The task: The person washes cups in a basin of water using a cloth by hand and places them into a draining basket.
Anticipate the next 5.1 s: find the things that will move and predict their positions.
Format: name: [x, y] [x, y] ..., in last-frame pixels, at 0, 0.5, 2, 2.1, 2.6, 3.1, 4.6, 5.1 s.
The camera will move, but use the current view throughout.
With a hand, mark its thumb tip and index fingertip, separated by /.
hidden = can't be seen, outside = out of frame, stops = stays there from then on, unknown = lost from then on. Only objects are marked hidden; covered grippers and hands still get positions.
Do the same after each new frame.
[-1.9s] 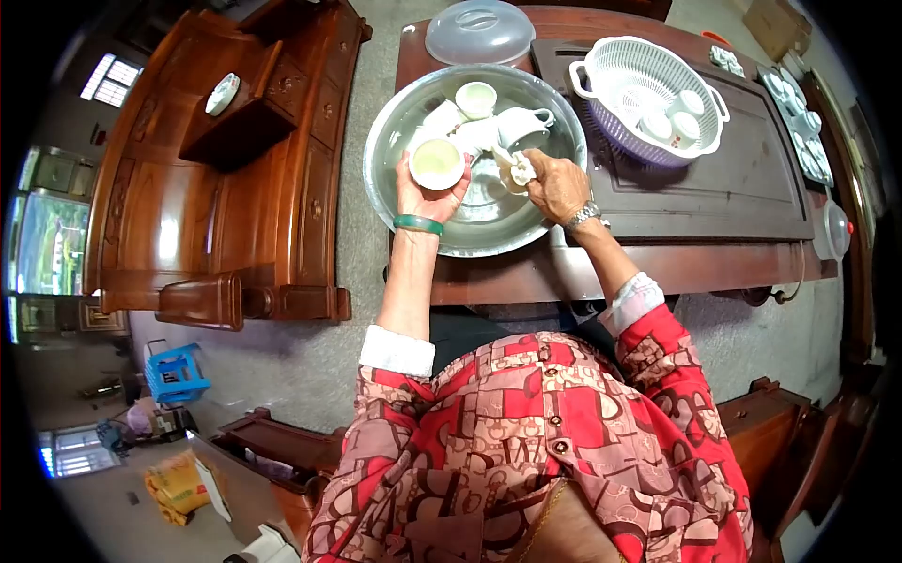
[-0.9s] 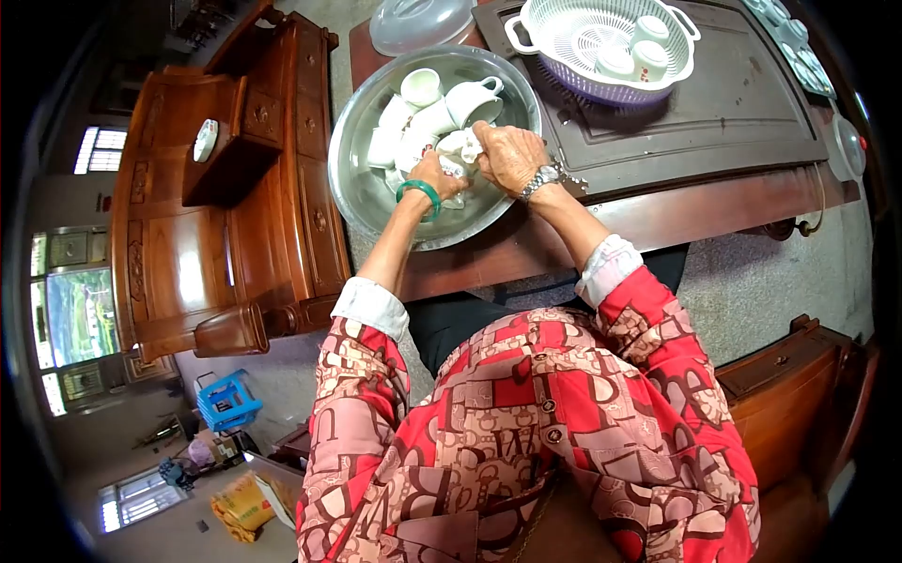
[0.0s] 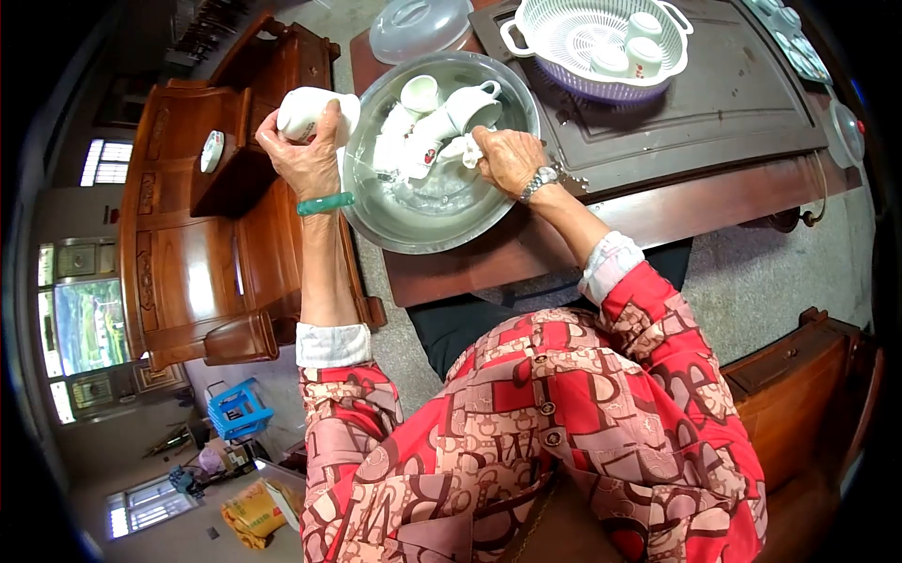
white ceramic cup with red motif: [316, 115] [352, 118] outside outside outside outside outside outside
left hand: [338, 104]/[286, 109] [327, 108]/[357, 102] outside outside [597, 12]/outside [457, 20]/[449, 19] outside outside
right hand: [488, 153]/[489, 144] [487, 154]/[489, 145] [476, 166]/[473, 150] [468, 163]/[465, 148] [453, 182]/[456, 184] [475, 155]/[472, 144] [461, 167]/[459, 146] [474, 158]/[472, 143]

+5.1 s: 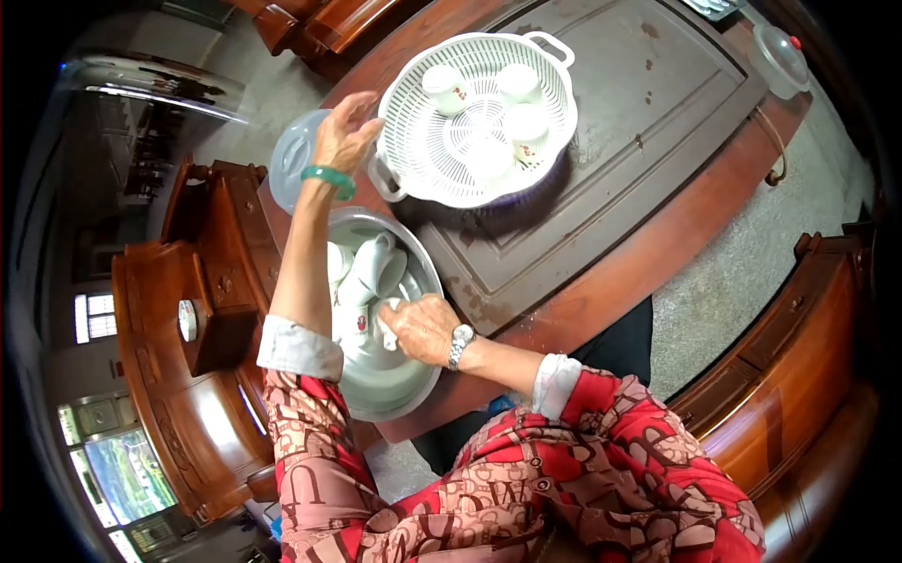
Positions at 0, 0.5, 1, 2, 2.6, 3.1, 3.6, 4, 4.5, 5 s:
white ceramic cup with red motif: [355, 322] [355, 322] [356, 304] [329, 341] [353, 328] [360, 332] [359, 328] [355, 329] [350, 344] [344, 341]
small white washcloth: [389, 321] [384, 299] [387, 306] [386, 308] [355, 324] [376, 323] hidden hidden hidden hidden
left hand: [381, 122]/[374, 98] [347, 302]/[342, 289] [370, 312]/[339, 299] [308, 328]/[340, 316] [332, 314]/[352, 303] [340, 312]/[354, 309] [334, 323]/[354, 311] [324, 317]/[353, 301] [324, 325]/[339, 301] [320, 331]/[336, 301]
right hand: [403, 326]/[396, 315] [403, 301]/[385, 279] [403, 306]/[402, 296] [406, 308]/[395, 297] [355, 327]/[351, 312] [369, 328]/[370, 331] [368, 319]/[369, 323] [369, 329]/[375, 325] stops

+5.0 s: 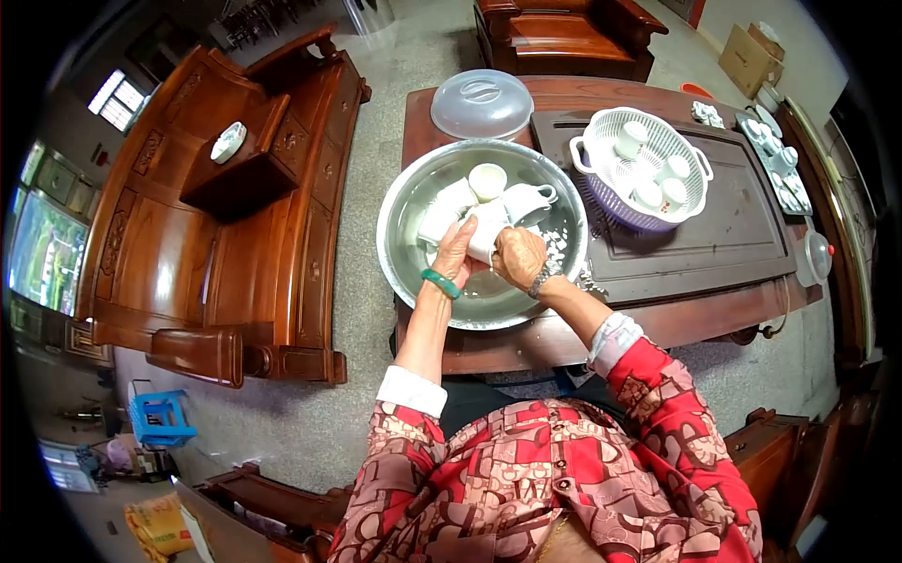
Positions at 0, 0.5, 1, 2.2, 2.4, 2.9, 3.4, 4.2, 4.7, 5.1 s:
white ceramic cup with red motif: [485, 239] [480, 238] [452, 231] [475, 255] [485, 252] [474, 238] [487, 233] [478, 260] [474, 225] [464, 202]
small white washcloth: hidden hidden [534, 217] [525, 237] [527, 235] [510, 247] [511, 228] [528, 243] stops
left hand: [473, 216]/[484, 208] [465, 216]/[478, 210] [426, 218]/[457, 213] [487, 240]/[458, 244] [495, 238]/[468, 236] [470, 223]/[462, 225] [447, 210]/[469, 205] [490, 248]/[458, 250] [481, 215]/[447, 201] [469, 192]/[425, 170]
right hand: [498, 251]/[504, 251] [494, 248]/[498, 248] [538, 216]/[536, 216] [539, 247]/[537, 235] [539, 247]/[540, 237] [520, 261]/[513, 234] [510, 226]/[503, 245] [538, 259]/[541, 246] stops

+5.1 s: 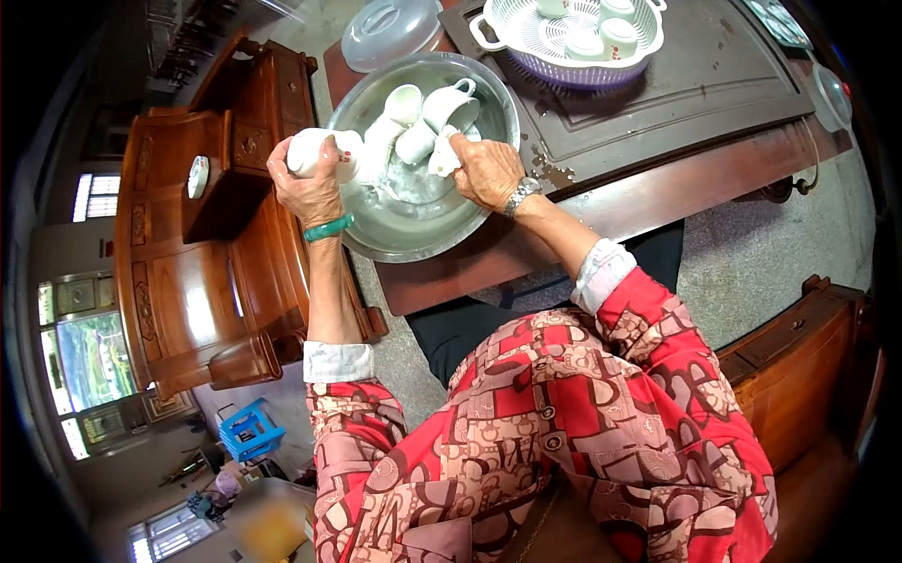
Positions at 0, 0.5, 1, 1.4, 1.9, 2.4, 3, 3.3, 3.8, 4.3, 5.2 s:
white ceramic cup with red motif: [324, 153] [335, 175] [347, 158] [441, 14] [549, 3] [543, 9] [557, 10] [570, 15] stops
small white washcloth: [445, 153] [443, 155] [442, 157] [447, 164] hidden hidden hidden hidden [440, 166] [444, 172] [443, 163]
left hand: [335, 138]/[293, 141] [316, 159]/[347, 153] [320, 153]/[347, 148] [417, 0]/[423, 3] [569, 6]/outside [558, 18]/outside [573, 20]/outside [581, 9]/[551, 6] outside/[533, 1] [435, 117]/[423, 106] [414, 153]/[393, 142]
right hand: [464, 166]/[464, 151] [463, 166]/[458, 149] [461, 171]/[452, 148] [459, 178]/[459, 160] [456, 182]/[456, 186] [456, 190]/[447, 192] [454, 191]/[457, 194] [451, 192]/[456, 195] [459, 179]/[460, 182] [460, 176]/[463, 172] [460, 174]/[461, 159]

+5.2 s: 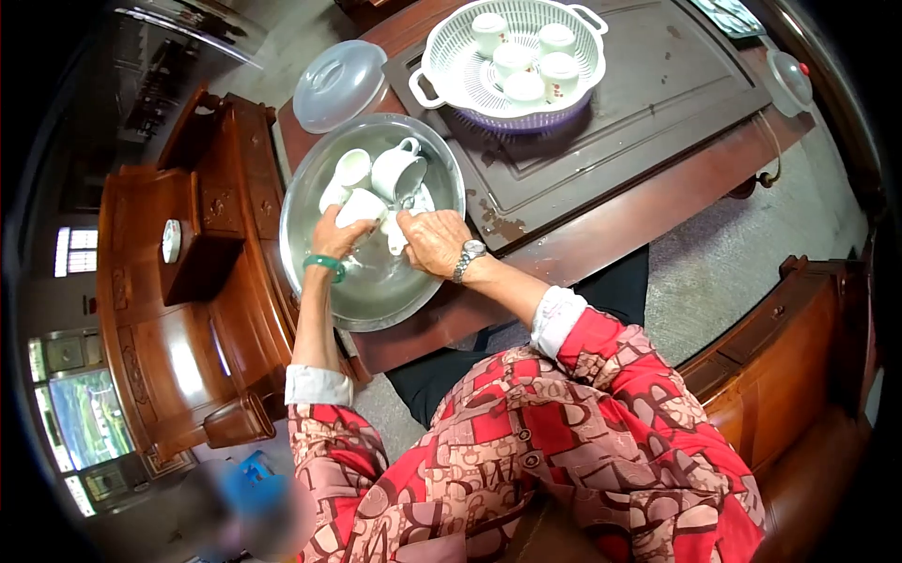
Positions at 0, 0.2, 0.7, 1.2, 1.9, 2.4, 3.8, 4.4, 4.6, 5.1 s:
white ceramic cup with red motif: [361, 211] [348, 228] [324, 250] [324, 264] [335, 253] [359, 241] [331, 252] [314, 258] stops
small white washcloth: [396, 231] [395, 231] [389, 233] [390, 234] [349, 239] hidden hidden hidden hidden hidden
left hand: [370, 221]/[351, 209] [343, 222]/[348, 223] [298, 241]/[342, 228] [302, 251]/[339, 232] [324, 230]/[344, 220] [349, 215]/[366, 217] [320, 233]/[334, 215] [311, 243]/[320, 219] [316, 237]/[331, 218] [315, 245]/[327, 216]
right hand: [413, 239]/[412, 225] [413, 240]/[414, 227] [410, 238]/[410, 228] [412, 242]/[410, 228] [365, 242]/[346, 232] [384, 238]/[395, 235] [367, 223]/[367, 230] [360, 224]/[358, 235] [385, 224]/[393, 221] [357, 234]/[361, 243]

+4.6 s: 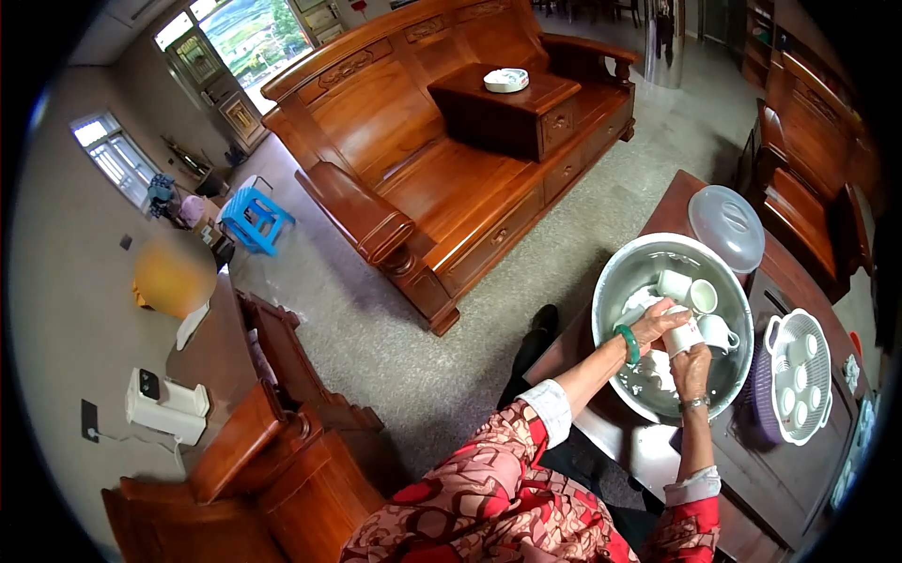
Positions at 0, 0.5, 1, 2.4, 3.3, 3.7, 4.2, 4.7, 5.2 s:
white ceramic cup with red motif: [681, 331] [683, 330] [681, 333] [668, 333] [676, 315] [680, 337] [671, 329] stops
small white washcloth: hidden hidden hidden [697, 349] [688, 328] [708, 339] [717, 333] [707, 306] [679, 311]
left hand: [688, 313]/[689, 311] [684, 316]/[689, 306] [684, 323]/[690, 309] [678, 331]/[665, 304] [687, 349]/[675, 290] [683, 337]/[684, 314] [678, 316]/[671, 314] [674, 306]/[672, 311] [665, 305]/[674, 304]
right hand: [676, 348]/[677, 352] [683, 340]/[675, 344] [687, 340]/[679, 342] [694, 356]/[694, 360] [686, 341]/[697, 334] [701, 340]/[701, 347] [714, 335]/[710, 339] [701, 310]/[704, 313] [682, 318]/[691, 310]

